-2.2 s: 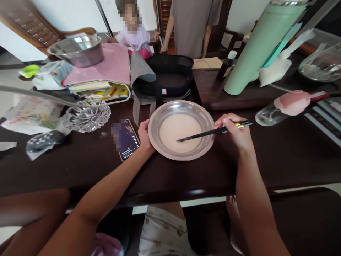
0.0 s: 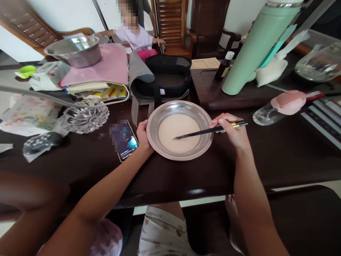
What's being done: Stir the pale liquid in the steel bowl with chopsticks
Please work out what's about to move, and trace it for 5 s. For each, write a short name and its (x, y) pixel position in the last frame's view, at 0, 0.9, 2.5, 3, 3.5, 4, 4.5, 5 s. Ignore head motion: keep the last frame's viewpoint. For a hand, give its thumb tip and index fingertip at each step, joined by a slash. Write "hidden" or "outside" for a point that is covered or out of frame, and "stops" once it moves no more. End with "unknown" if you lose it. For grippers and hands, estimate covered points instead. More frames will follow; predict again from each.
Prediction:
pair of black chopsticks with gold bands: (211, 130) (218, 126) (214, 130) (213, 127) (214, 128) (219, 129) (211, 130) (211, 126)
right hand: (218, 118)/(213, 123) (222, 114)/(216, 120) (221, 117)/(216, 123) (218, 118)/(214, 124) (221, 116)/(216, 122) (225, 114)/(218, 121) (217, 118)/(212, 125) (218, 117)/(213, 124)

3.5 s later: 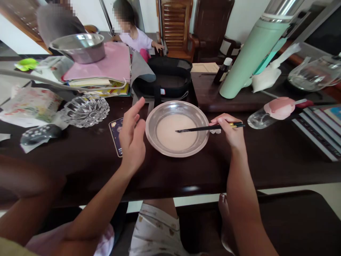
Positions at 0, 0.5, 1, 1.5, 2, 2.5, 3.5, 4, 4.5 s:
left hand: (144, 120)/(141, 105) (147, 116)/(154, 118) (147, 117)/(154, 121) stops

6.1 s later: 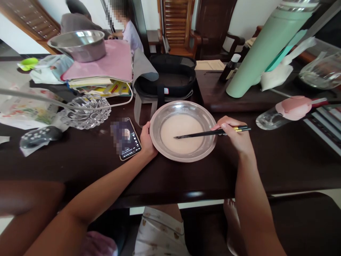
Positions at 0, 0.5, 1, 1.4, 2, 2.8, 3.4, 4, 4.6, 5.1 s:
pair of black chopsticks with gold bands: (213, 133) (218, 128) (222, 132) (221, 133) (219, 128) (223, 129) (215, 133) (221, 132) (219, 128) (222, 132)
right hand: (220, 123)/(214, 129) (225, 119)/(218, 125) (228, 119)/(220, 126) (228, 120)/(220, 127) (226, 120)/(219, 125) (229, 117)/(221, 123) (223, 121)/(217, 126) (228, 118)/(220, 124) (226, 118)/(220, 124) (229, 118)/(221, 124)

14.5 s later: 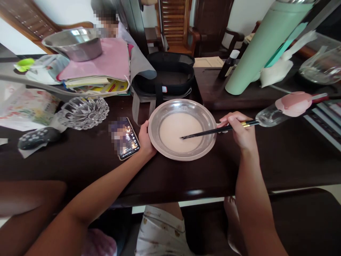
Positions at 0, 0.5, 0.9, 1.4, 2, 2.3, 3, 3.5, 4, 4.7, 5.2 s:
pair of black chopsticks with gold bands: (220, 130) (214, 128) (215, 129) (218, 126) (216, 130) (222, 128) (218, 127) (214, 125) (214, 130) (216, 124) (220, 128)
right hand: (227, 115)/(220, 121) (221, 117)/(216, 123) (221, 117)/(217, 122) (225, 115)/(220, 120) (224, 117)/(218, 122) (228, 115)/(221, 120) (226, 115)/(221, 120) (219, 118)/(214, 122) (220, 118)/(215, 124) (225, 113)/(219, 119) (227, 114)/(219, 121)

